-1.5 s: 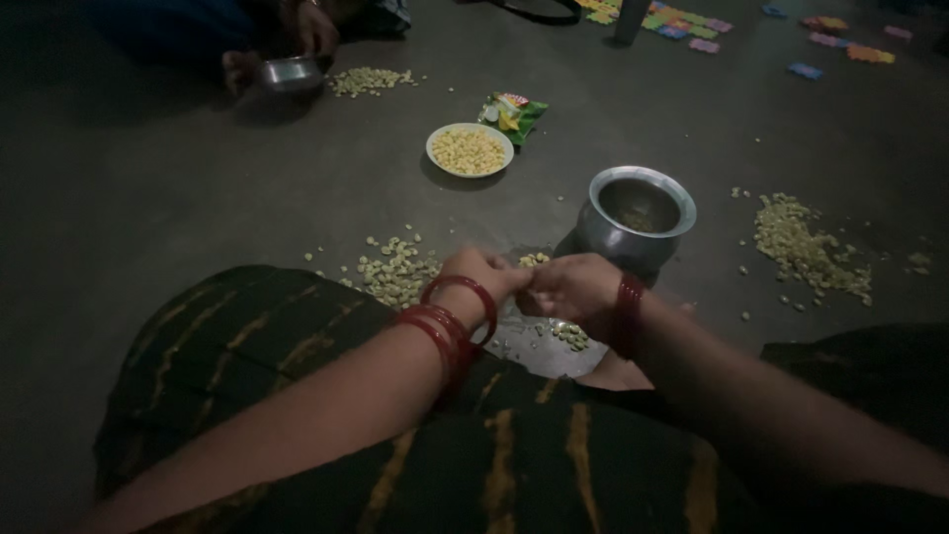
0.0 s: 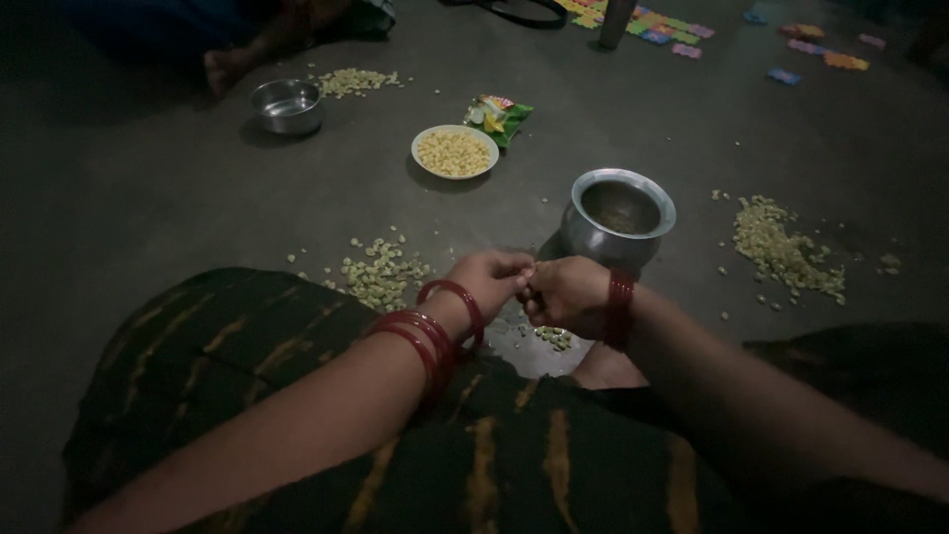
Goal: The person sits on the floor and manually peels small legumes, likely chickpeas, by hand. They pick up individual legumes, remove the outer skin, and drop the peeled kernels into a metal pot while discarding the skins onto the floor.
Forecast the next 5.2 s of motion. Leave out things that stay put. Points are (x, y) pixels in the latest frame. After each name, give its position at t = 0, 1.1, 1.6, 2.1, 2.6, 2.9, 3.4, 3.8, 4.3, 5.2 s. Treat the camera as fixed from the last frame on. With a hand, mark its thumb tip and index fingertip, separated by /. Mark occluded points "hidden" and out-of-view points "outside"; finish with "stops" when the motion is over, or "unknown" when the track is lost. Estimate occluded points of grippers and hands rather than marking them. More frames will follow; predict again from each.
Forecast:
small yellow legume: hidden hidden hidden hidden hidden hidden hidden hidden (518, 283) (522, 251)
left hand: (525, 279)/(532, 273) (479, 256)/(481, 256) (472, 258)/(498, 263) (504, 270)/(510, 288) (478, 266)/(500, 268) (483, 261)/(503, 270) (467, 246)/(490, 264) (488, 244)/(501, 254) (480, 226)/(497, 257) (514, 243)/(513, 248)
right hand: (529, 278)/(522, 279) (522, 283)/(520, 297) (557, 306)/(553, 275) (549, 325)/(568, 317) (554, 304)/(547, 298) (555, 288)/(559, 286) (533, 305)/(537, 283) (519, 299)/(524, 296) (518, 293)/(522, 287) (535, 247)/(523, 256)

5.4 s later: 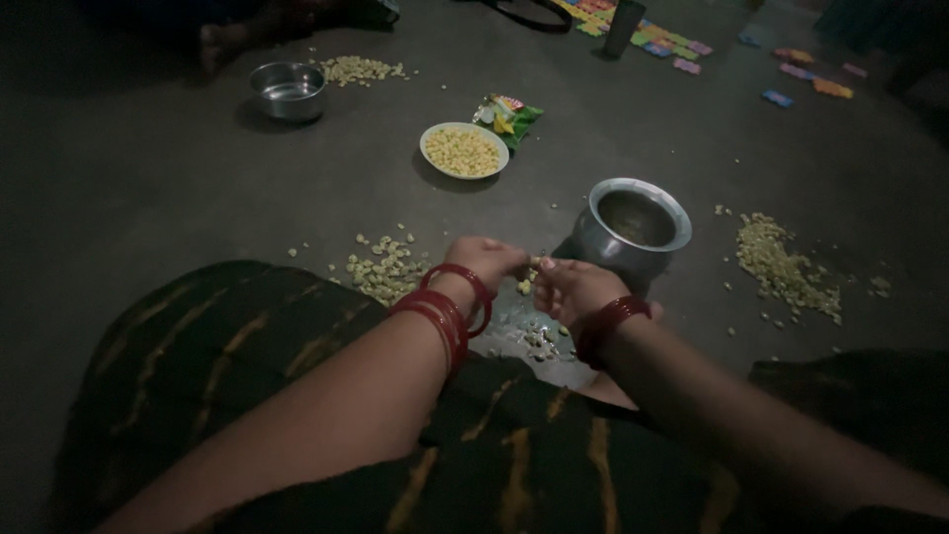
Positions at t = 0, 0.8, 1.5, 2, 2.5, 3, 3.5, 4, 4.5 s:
left hand: (523, 255)/(521, 257) (528, 262)/(521, 267) (538, 269)/(531, 272) (526, 278)/(506, 283) (501, 268)/(486, 284) (496, 272)/(507, 311) (497, 255)/(507, 270) (471, 255)/(485, 271) (484, 265)/(489, 276)
right hand: (547, 256)/(537, 264) (538, 266)/(537, 277) (548, 280)/(532, 282) (518, 283)/(517, 290) (526, 290)/(526, 295) (537, 328)/(533, 327) (509, 260)/(500, 268) (513, 330)/(511, 316) (557, 291)/(545, 272)

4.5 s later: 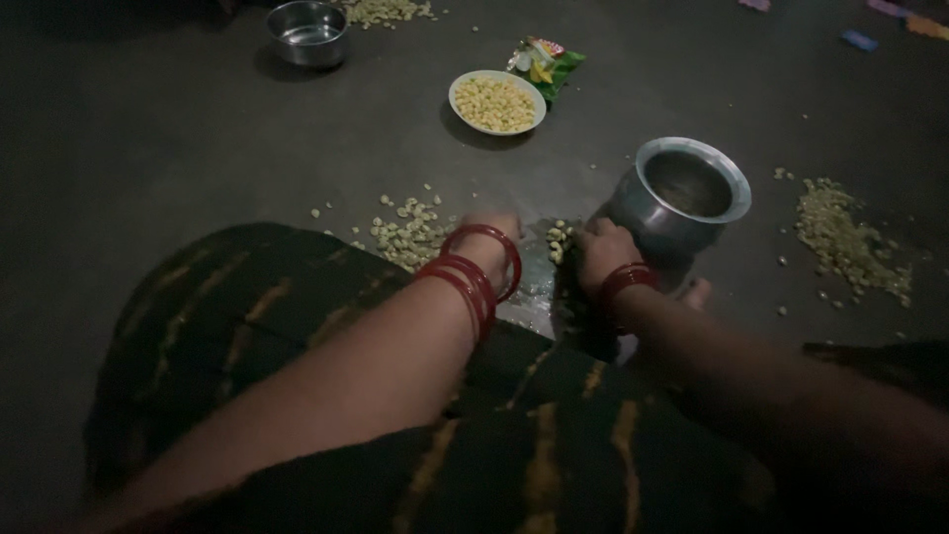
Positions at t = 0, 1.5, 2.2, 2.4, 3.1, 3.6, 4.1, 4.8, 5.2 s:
small yellow legume: hidden (562, 228) (574, 233) (569, 228) (568, 227) (560, 231) (538, 236) (507, 244) hidden
left hand: (511, 228)/(517, 241) (553, 224)/(550, 228) (566, 229)/(562, 236) (558, 226)/(548, 228) (558, 227)/(548, 229) (548, 225)/(523, 229) (526, 219)/(528, 256) (498, 206)/(534, 217) (501, 201)/(503, 222)
right hand: (588, 257)/(575, 236) (578, 225)/(568, 221) (580, 230)/(574, 233) (581, 229)/(576, 233) (573, 216)/(567, 230) (574, 233)/(564, 244) (566, 262)/(560, 273) (584, 247)/(569, 245) (588, 279)/(588, 281)

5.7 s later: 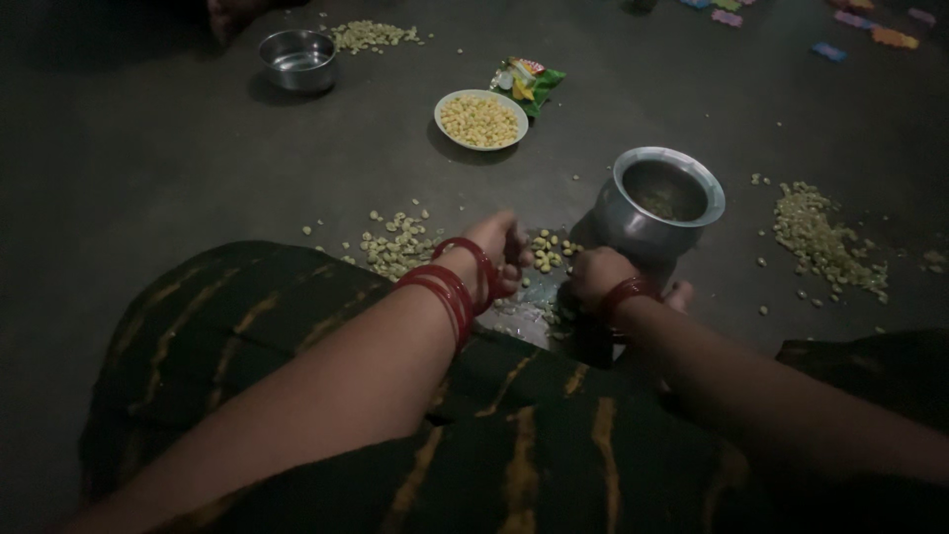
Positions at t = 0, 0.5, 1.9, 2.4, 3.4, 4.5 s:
left hand: (518, 220)/(518, 238) (536, 229)/(531, 235) (537, 238)/(528, 237) (524, 220)/(518, 235) (500, 225)/(498, 241) (486, 199)/(487, 223)
right hand: (578, 275)/(580, 279) (566, 233)/(554, 228) (558, 232)/(551, 238) (558, 242)/(559, 249) (535, 290)/(526, 291) (576, 256)/(583, 249)

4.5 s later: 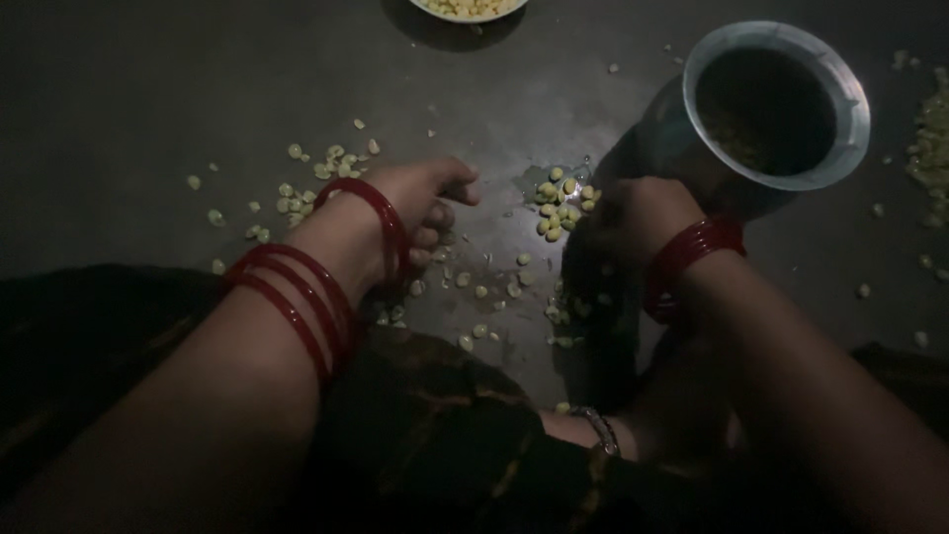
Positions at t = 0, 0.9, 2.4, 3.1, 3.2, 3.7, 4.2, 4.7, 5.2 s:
small yellow legume: hidden (536, 231) (530, 243) (500, 267) (497, 270) (480, 284) (473, 269) (466, 254) hidden
left hand: (467, 169)/(471, 201) (537, 234)/(521, 221) (528, 244)/(479, 226) (524, 231)/(511, 277) (516, 228)/(508, 270) (477, 227)/(510, 266) (447, 190)/(477, 219) (478, 198)/(501, 229) (514, 223)/(513, 239)
right hand: (595, 233)/(603, 221) (560, 229)/(546, 220) (542, 289)/(520, 272) (528, 293)/(525, 291) (525, 286)/(520, 284) (528, 288)/(522, 280) (543, 264)/(555, 263) (558, 260)/(546, 237) (556, 251)/(543, 242)

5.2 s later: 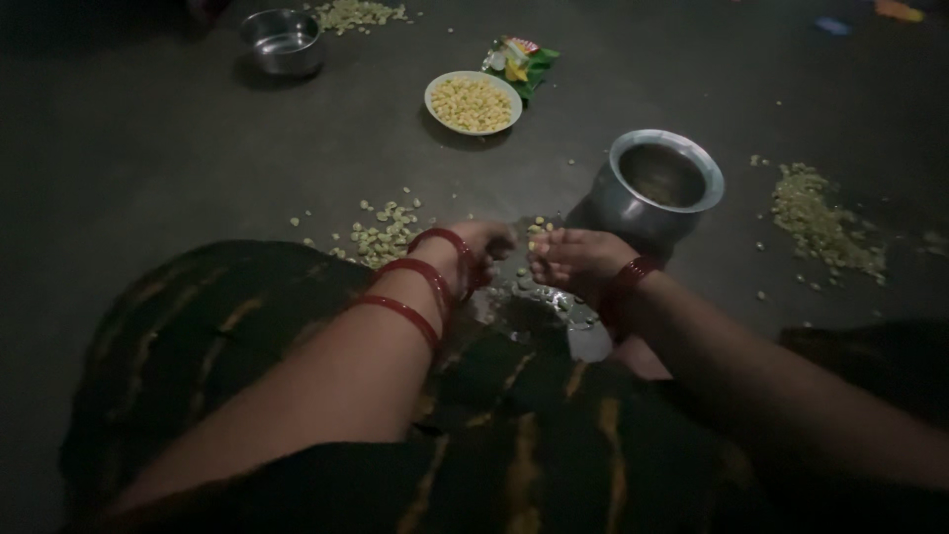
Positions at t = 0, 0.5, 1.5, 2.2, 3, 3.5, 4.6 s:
left hand: (511, 231)/(511, 244) (520, 228)/(516, 232) (524, 233)/(518, 249) (525, 230)/(523, 245) (526, 229)/(518, 252) (519, 238)/(525, 266) (509, 239)/(509, 252)
right hand: (545, 248)/(535, 244) (538, 231)/(526, 231) (540, 236)/(536, 237) (550, 234)/(537, 234) (534, 244)/(537, 252) (515, 223)/(510, 230) (552, 268)/(552, 261)

